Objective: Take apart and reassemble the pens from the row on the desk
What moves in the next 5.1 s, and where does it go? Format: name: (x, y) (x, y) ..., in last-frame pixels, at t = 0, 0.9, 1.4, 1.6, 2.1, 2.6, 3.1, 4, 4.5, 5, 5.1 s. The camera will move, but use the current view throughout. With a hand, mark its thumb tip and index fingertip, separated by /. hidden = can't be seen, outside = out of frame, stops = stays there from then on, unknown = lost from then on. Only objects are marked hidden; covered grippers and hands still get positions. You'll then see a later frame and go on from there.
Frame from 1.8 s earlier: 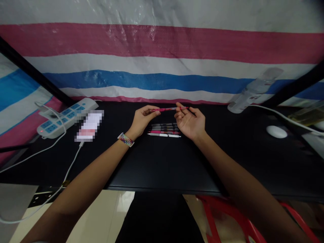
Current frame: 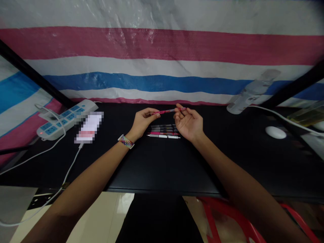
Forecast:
pink pen: (166, 112) (165, 111) (164, 120) (164, 122) stops
white pen: (165, 136) (165, 136) (165, 136) (165, 136) (165, 136) (165, 136) (165, 136) (165, 136) (161, 140) (167, 121) (167, 118)
left hand: (161, 114)/(159, 112) (159, 114)/(157, 112) (158, 120)/(159, 120) (157, 122)/(159, 122) (157, 122)/(159, 123) (157, 123)/(159, 123) (159, 117)/(162, 119) (157, 115)/(159, 118) (156, 114)/(159, 117) (164, 117)/(163, 119) (161, 115)/(162, 117)
right hand: (184, 108)/(179, 104) (183, 105)/(175, 105) (174, 120)/(170, 120) (173, 121)/(170, 122) (173, 122)/(170, 123) (174, 123)/(170, 125) (174, 119)/(169, 116) (163, 129)/(163, 135) (160, 140)/(160, 142) (168, 121)/(169, 121) (170, 119)/(171, 118)

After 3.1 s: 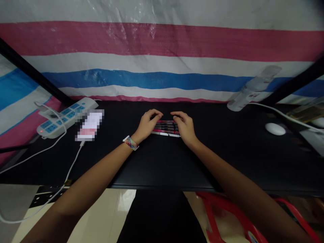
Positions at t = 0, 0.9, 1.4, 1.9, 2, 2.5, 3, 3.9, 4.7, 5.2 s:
white pen: (166, 134) (166, 134) (162, 137) (169, 118) (168, 116) (167, 114) (167, 110) (168, 109) (171, 107) (172, 107)
left hand: (160, 115)/(163, 117) (157, 112)/(160, 115) (157, 111)/(160, 115) (165, 115)/(164, 116) (162, 112)/(162, 114) (158, 108)/(159, 114) (158, 109)/(158, 111) (154, 104)/(154, 113) (152, 108)/(151, 105) (152, 109)/(151, 106)
right hand: (175, 116)/(170, 114) (164, 127)/(164, 132) (161, 137)/(162, 139) (169, 119)/(170, 118) (171, 116)/(172, 116) (173, 113)/(174, 111) (175, 111)/(176, 109) (177, 111)/(179, 107) (183, 108)/(183, 106) (183, 108)/(184, 105)

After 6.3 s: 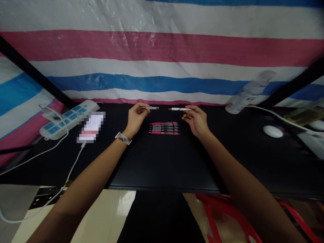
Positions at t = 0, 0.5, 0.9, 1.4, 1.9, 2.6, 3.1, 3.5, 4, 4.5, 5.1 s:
white pen: (173, 109) (167, 112) (166, 112) (165, 113) (166, 112) (167, 110) stops
left hand: (150, 110)/(149, 107) (155, 113)/(155, 111) (157, 112)/(154, 112) (157, 112)/(156, 106) (156, 112)/(157, 108) stops
right hand: (185, 110)/(186, 108) (179, 113)/(180, 110) (177, 113)/(177, 111) (175, 113)/(176, 111) (176, 113)/(176, 111) (183, 108)/(172, 106) (182, 109)/(176, 107) stops

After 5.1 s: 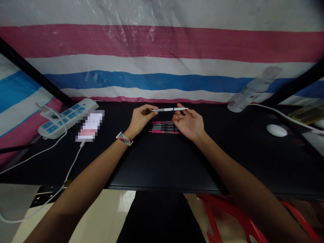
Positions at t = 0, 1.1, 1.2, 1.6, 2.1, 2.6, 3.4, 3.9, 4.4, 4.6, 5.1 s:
white pen: (169, 109) (168, 108) (169, 109) (165, 115) (164, 120) stops
pink pen: (165, 132) (165, 132) (165, 132) (165, 132) (165, 132) (165, 132) (165, 132) (162, 134) (163, 128) (166, 121) (165, 113)
left hand: (159, 112)/(157, 108) (159, 112)/(157, 108) (158, 112)/(157, 109) (157, 114)/(158, 113) (156, 119)/(159, 120) (157, 113)/(160, 113) (157, 112)/(160, 115) (153, 110)/(159, 114) (151, 107)/(158, 112) (163, 113)/(164, 116) (160, 112)/(161, 112)
right hand: (185, 107)/(178, 104) (186, 104)/(178, 103) (187, 103)/(177, 103) (173, 115)/(171, 113) (173, 119)/(168, 121) (175, 115)/(170, 112) (171, 119)/(167, 119) (160, 135)/(162, 136) (165, 129)/(164, 131) (167, 122)/(166, 124) (175, 111)/(175, 112)

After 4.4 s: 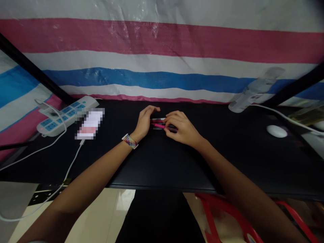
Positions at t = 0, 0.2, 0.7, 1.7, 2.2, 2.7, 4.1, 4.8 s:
pink pen: (165, 127) (167, 120) (166, 113) (167, 110) (167, 110) (167, 107) (167, 107) (167, 111)
left hand: (152, 106)/(159, 111) (164, 112)/(165, 115) (162, 111)/(162, 111) (159, 107)/(158, 111) (159, 108)/(157, 112) (153, 107)/(154, 104) (151, 107)/(152, 103) (158, 109)/(157, 113)
right hand: (166, 129)/(166, 131) (169, 121)/(168, 124) (176, 110)/(177, 111) (176, 111)/(177, 109) (176, 111)/(178, 108) (183, 108)/(182, 106) (185, 108)/(183, 106) (178, 111)/(178, 110)

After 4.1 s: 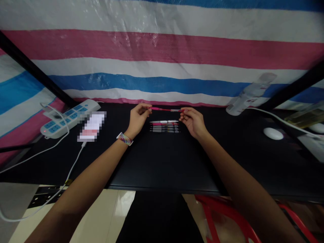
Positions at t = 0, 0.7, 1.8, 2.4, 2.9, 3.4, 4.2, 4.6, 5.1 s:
left hand: (151, 110)/(152, 107) (158, 112)/(157, 116) (159, 112)/(156, 121) (159, 113)/(160, 106) (159, 113)/(159, 109) (160, 116)/(161, 116) (161, 114)/(160, 111) stops
right hand: (183, 111)/(182, 109) (177, 114)/(177, 113) (176, 113)/(175, 114) (176, 113)/(175, 113) (176, 113)/(176, 112) (176, 113)/(176, 114) (177, 113)/(176, 110) (182, 109)/(172, 107) (182, 110)/(176, 109)

